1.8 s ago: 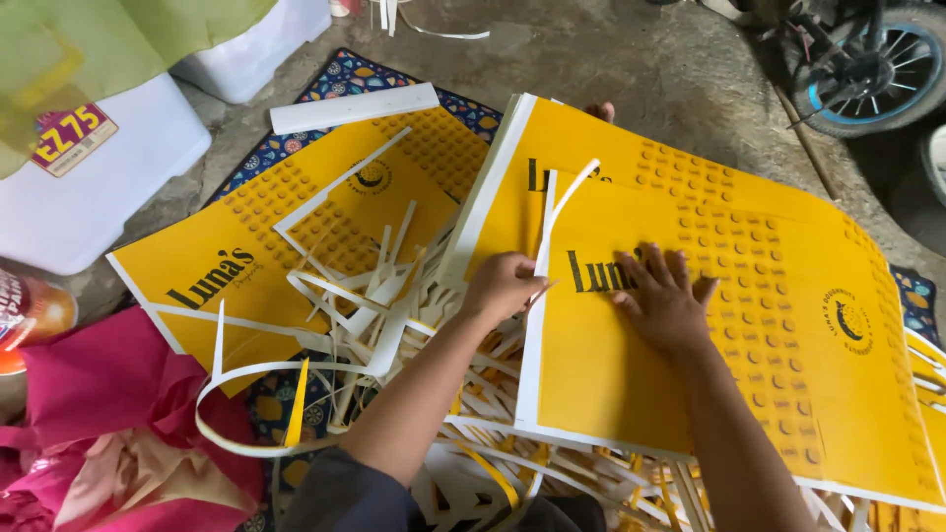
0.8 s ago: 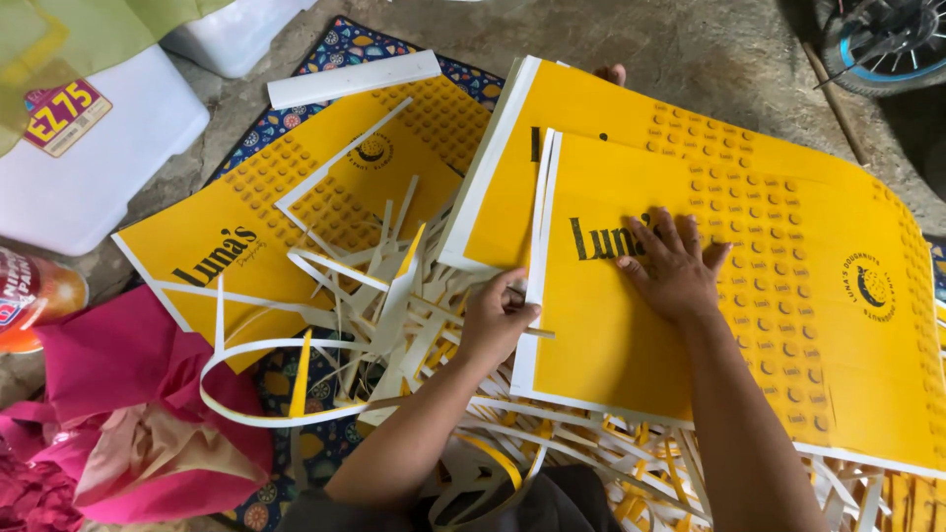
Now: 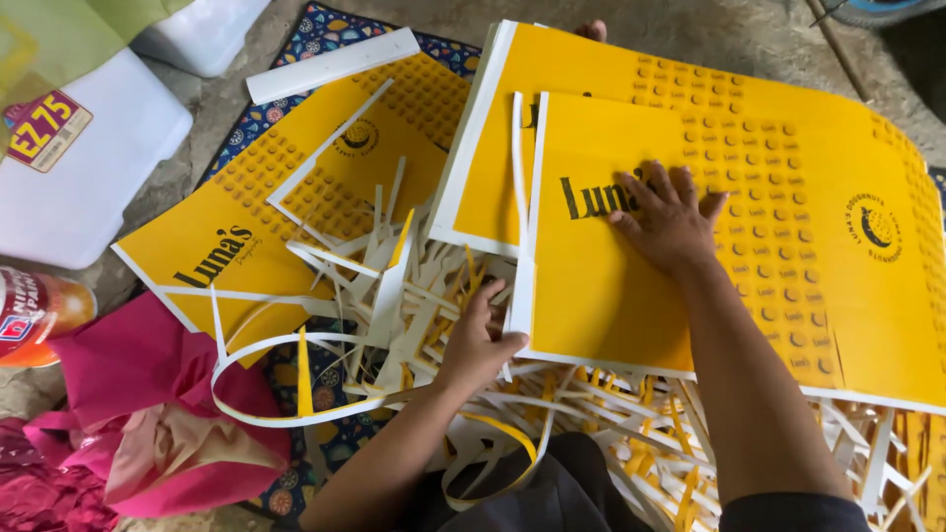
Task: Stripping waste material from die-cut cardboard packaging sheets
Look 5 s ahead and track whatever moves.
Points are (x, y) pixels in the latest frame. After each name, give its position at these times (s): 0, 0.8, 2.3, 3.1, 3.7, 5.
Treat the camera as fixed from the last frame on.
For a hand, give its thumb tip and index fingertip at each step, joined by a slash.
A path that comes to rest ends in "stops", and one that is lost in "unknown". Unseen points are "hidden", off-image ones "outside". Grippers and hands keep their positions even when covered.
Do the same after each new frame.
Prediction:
yellow Luna's die-cut cardboard sheet: (801, 248) (804, 249) (808, 247) (762, 265) (750, 262) (665, 234)
short white cardboard waste strip: (525, 248) (536, 237) (579, 201) (579, 201) hidden hidden
long white cardboard waste strip: (835, 395) (835, 395) (792, 378) (766, 405) (741, 402) (779, 442)
left hand: (522, 342)/(496, 283) (508, 332)/(508, 277) (637, 253)/(636, 202) (557, 216)/(568, 195) (742, 277)/(735, 225) (641, 249)/(658, 197)
right hand: (610, 213)/(621, 174) (660, 207)/(667, 186) (706, 370)/(685, 385) (708, 399)/(696, 410) (672, 392)/(661, 408) (763, 443)/(735, 446)

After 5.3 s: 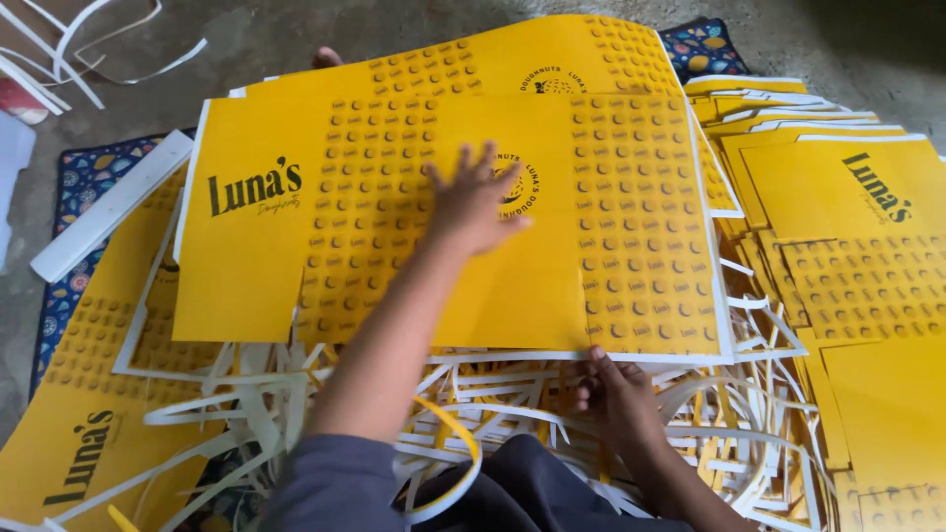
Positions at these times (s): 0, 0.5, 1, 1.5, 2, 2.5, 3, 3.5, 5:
yellow Luna's die-cut cardboard sheet: (436, 222) (433, 222) (388, 212) (374, 206) (372, 201) (376, 193) (373, 194) (377, 182) (388, 171)
long white cardboard waste strip: (606, 356) (615, 365) (622, 373) (603, 372) (602, 376) (564, 367) (567, 376) (580, 333) (607, 308)
left hand: (530, 219)/(521, 161) (599, 230)/(585, 183) (530, 245)/(528, 197) (546, 218)/(520, 166) (544, 224)/(520, 170) (521, 260)/(512, 204) (520, 265)/(510, 206) (513, 278)/(512, 219) (505, 284)/(511, 221)
right hand: (595, 349)/(577, 371) (583, 359)/(572, 388) (643, 380)/(609, 385) (608, 374)/(599, 388) (607, 386)/(599, 406) (571, 351)/(565, 369) (569, 363)/(566, 370) (581, 327)/(576, 344) (650, 248)/(626, 272)

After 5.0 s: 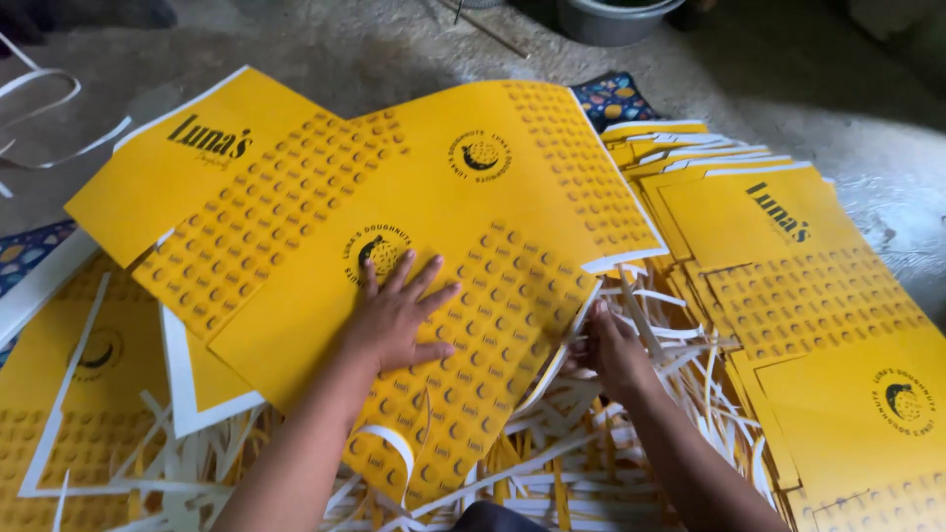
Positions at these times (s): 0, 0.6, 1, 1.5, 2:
yellow Luna's die-cut cardboard sheet: (325, 251) (322, 243) (315, 255) (313, 261) (480, 276)
long white cardboard waste strip: (560, 358) (589, 360) (580, 429) hidden hidden
left hand: (456, 351)/(457, 286) (459, 349)/(457, 290) (489, 300)/(472, 251) (473, 470)/(486, 403) (552, 421)/(596, 357)
right hand: (592, 297)/(574, 320) (641, 302)/(623, 320) (654, 321)/(670, 290) (527, 385)/(525, 375) (735, 349)/(741, 359)

